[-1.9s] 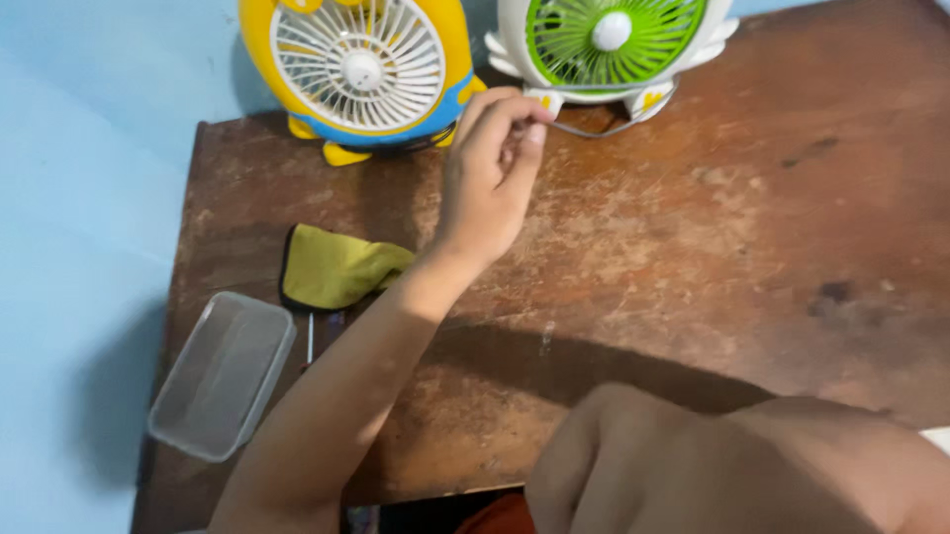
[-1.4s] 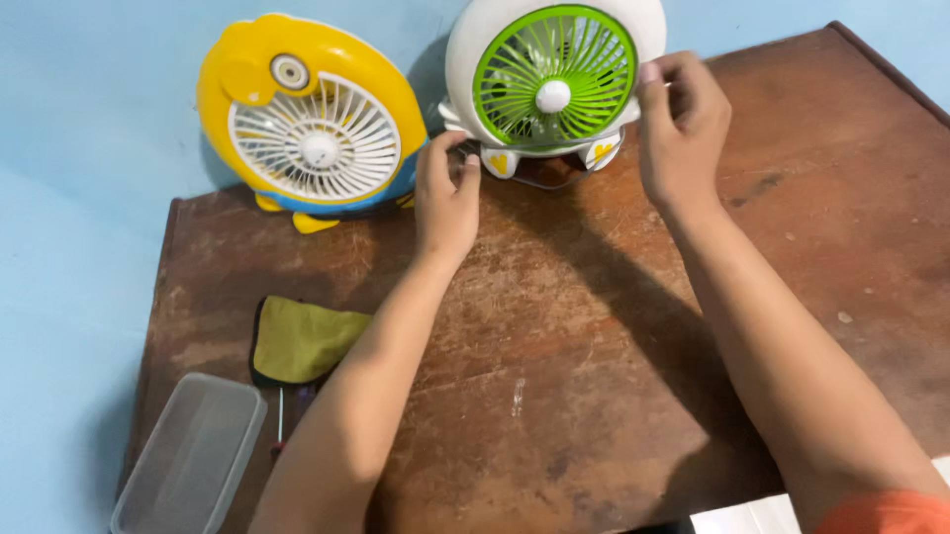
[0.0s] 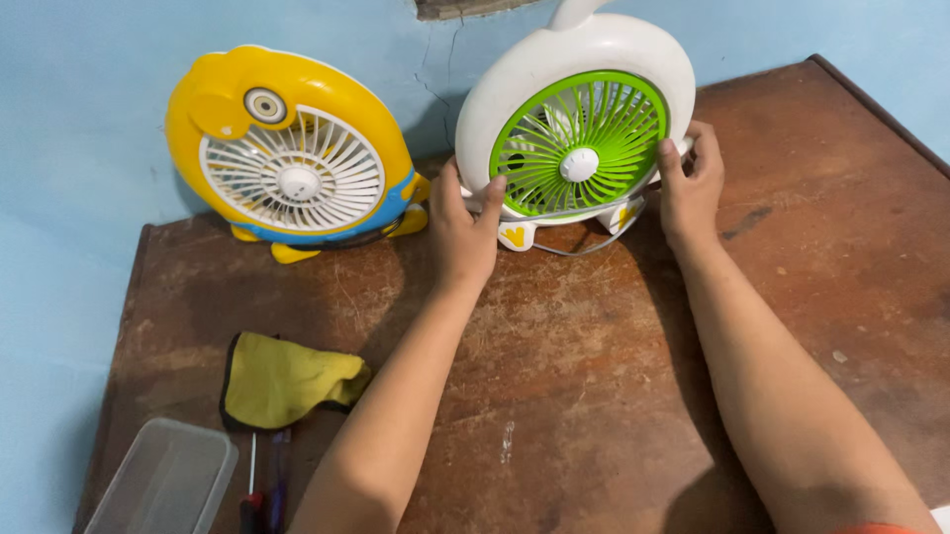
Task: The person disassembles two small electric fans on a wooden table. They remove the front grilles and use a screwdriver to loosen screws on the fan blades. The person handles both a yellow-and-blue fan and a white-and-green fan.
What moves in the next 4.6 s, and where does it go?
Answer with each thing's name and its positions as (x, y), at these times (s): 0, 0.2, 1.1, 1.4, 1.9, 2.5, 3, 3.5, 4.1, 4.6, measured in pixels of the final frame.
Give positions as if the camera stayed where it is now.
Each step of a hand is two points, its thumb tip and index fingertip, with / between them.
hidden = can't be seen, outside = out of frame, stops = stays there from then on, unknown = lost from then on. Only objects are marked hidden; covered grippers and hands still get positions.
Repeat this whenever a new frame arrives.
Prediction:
white-and-green fan: (577, 148) (577, 172) (495, 337) (491, 332) (485, 333) (482, 338) (489, 338) (486, 344) (478, 337) (468, 341)
gray power cord with plug: (573, 251) (578, 268) (577, 467) (570, 463) (570, 458) (568, 451) (576, 448) (576, 446) (588, 483) (586, 483)
left hand: (503, 181)/(467, 156) (500, 201)/(465, 178) (392, 369)/(371, 326) (388, 367)/(367, 325) (385, 367)/(364, 326) (381, 367)/(362, 322) (382, 369)/(363, 322) (382, 372)/(362, 325) (369, 362)/(366, 328) (352, 352)/(372, 338)
right hand: (662, 140)/(667, 132) (648, 149)/(662, 137) (622, 267)/(625, 282) (624, 271)/(629, 280) (622, 268)/(629, 282) (619, 269)/(627, 284) (628, 267)/(635, 283) (626, 271)/(632, 284) (636, 267)/(622, 281) (627, 268)/(614, 299)

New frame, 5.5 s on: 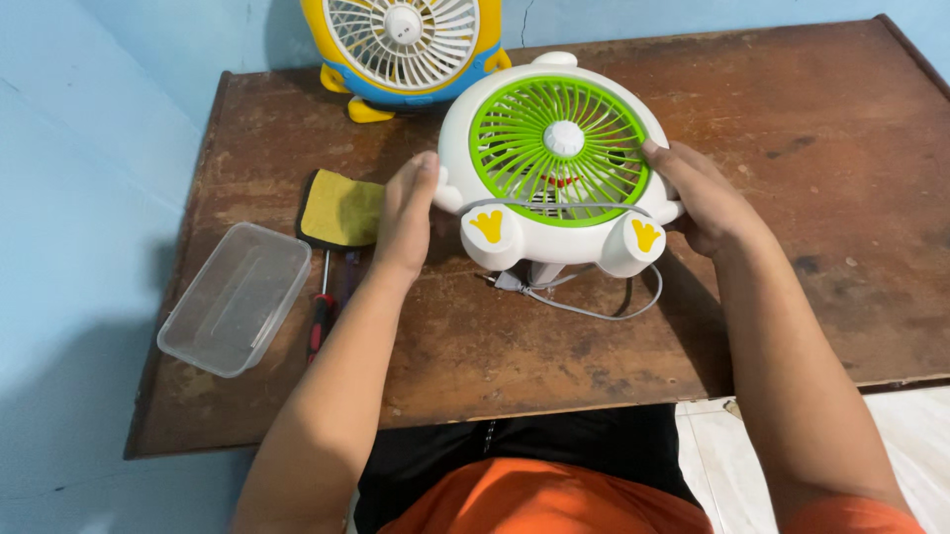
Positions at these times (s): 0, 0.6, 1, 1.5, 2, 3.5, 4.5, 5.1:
white-and-green fan: (561, 151) (586, 114) (597, 99) (585, 107) (575, 106) (621, 81) (639, 80) (650, 75)
gray power cord with plug: (606, 316) (606, 316) (611, 312) (608, 306) (612, 309) (612, 296) (616, 251) (593, 249)
left hand: (427, 156)/(450, 167) (476, 201)/(484, 183) (530, 228)/(512, 198) (519, 225)/(512, 215) (523, 225)/(503, 217) (565, 218)/(556, 181) (500, 97)/(512, 98) (629, 328)/(603, 314)
right hand: (652, 145)/(634, 160) (673, 137)/(657, 147) (675, 139)/(649, 149) (659, 147)/(631, 153) (649, 151)/(646, 150) (693, 128)/(659, 129) (716, 131)/(680, 131) (727, 124)/(711, 136)

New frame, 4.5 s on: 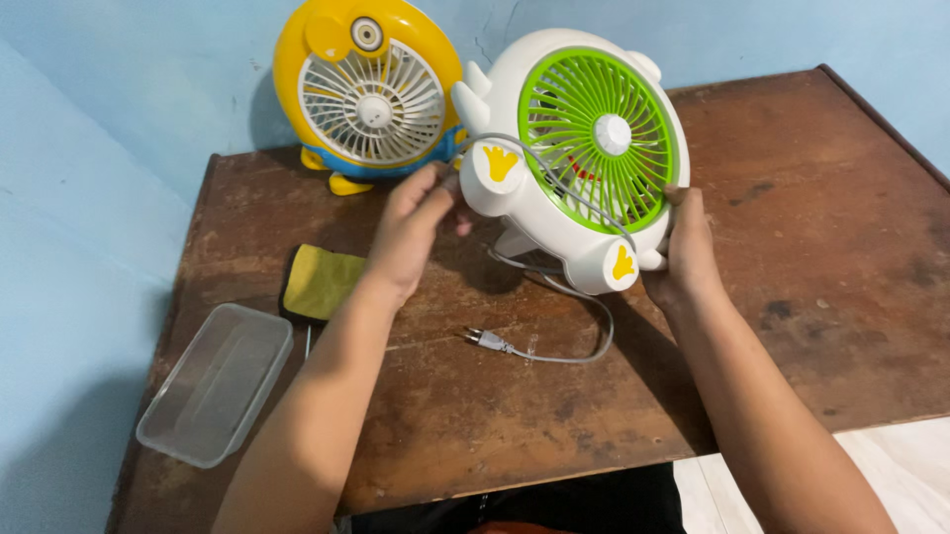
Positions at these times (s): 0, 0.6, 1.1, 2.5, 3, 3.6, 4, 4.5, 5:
white-and-green fan: (594, 145) (604, 140) (601, 143) (641, 123) (643, 130) (618, 142) (554, 205) (531, 248) (512, 283)
gray power cord with plug: (582, 326) (561, 322) (511, 348) (488, 233) (510, 190) (472, 224) (496, 186) (529, 136) (529, 136)
left hand: (454, 180)/(467, 178) (602, 408)/(577, 390) (491, 244)/(468, 256) (498, 272)/(500, 265) (499, 227)/(494, 213) (455, 234)/(450, 229) (388, 253)/(378, 221) (426, 285)/(406, 257) (396, 299)/(383, 270)
right hand: (674, 191)/(640, 190) (684, 182)/(671, 194) (685, 185)/(660, 185) (718, 176)/(683, 172) (721, 176)/(693, 176) (706, 177)/(679, 180) (646, 198)/(623, 210) (624, 225)/(613, 235) (608, 253)/(597, 254)

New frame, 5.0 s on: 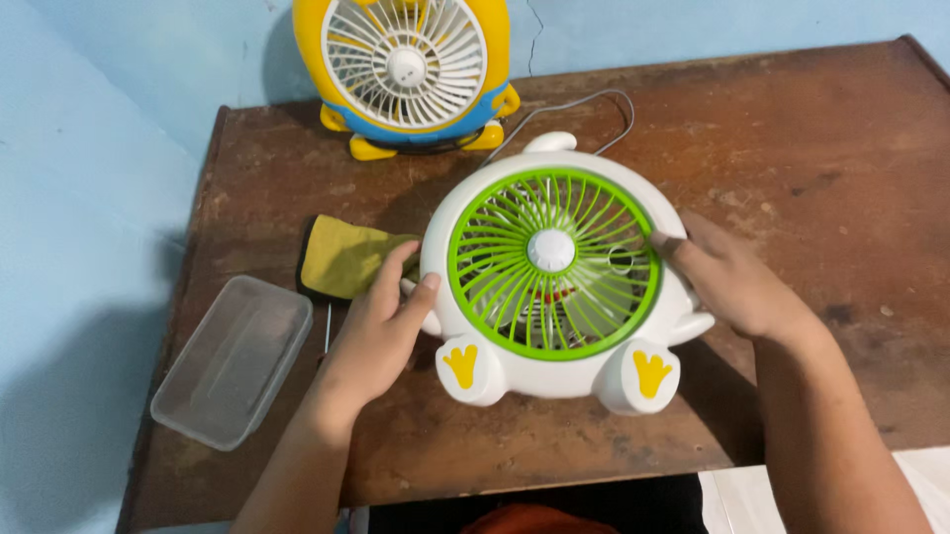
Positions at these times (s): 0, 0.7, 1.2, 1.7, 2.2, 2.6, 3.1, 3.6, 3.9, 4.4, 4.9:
white-and-green fan: (552, 267) (550, 259) (544, 280) (544, 295) stops
left hand: (433, 280)/(417, 247) (494, 207)/(470, 163) (494, 218)/(461, 167) (534, 243)/(519, 200) (525, 247)/(507, 197) (517, 243)/(507, 197) (541, 272)/(523, 230) (533, 299)/(541, 259) (534, 300)/(539, 258) (541, 300)/(546, 261) (541, 297)/(552, 258)
right hand: (661, 241)/(644, 239) (604, 185)/(596, 158) (610, 201)/(602, 157) (550, 257)/(544, 219) (537, 312)/(530, 210) (543, 310)/(543, 249) (549, 313)/(551, 235) (543, 307)/(548, 238) (554, 302)/(541, 245) (557, 302)/(536, 231) (555, 303)/(539, 221)

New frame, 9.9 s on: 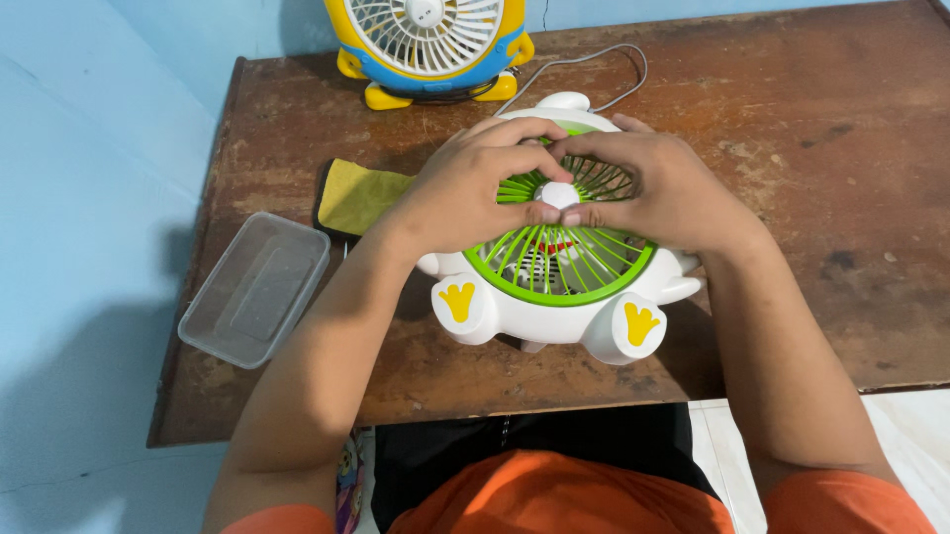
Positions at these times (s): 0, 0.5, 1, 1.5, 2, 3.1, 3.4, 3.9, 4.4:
left hand: (555, 223)/(557, 182) (557, 237)/(553, 192) (558, 233)/(561, 187) (559, 228)/(566, 179) (561, 226)/(562, 175) (543, 238)/(560, 195) (550, 235)/(548, 191) (545, 186)/(563, 192) (565, 243)/(578, 196)
right hand: (566, 227)/(559, 158) (567, 227)/(560, 162) (568, 233)/(558, 164) (564, 234)/(564, 164) (569, 234)/(557, 156) (565, 244)/(545, 174) (570, 239)/(544, 173) (572, 241)/(562, 158) (575, 264)/(563, 145)

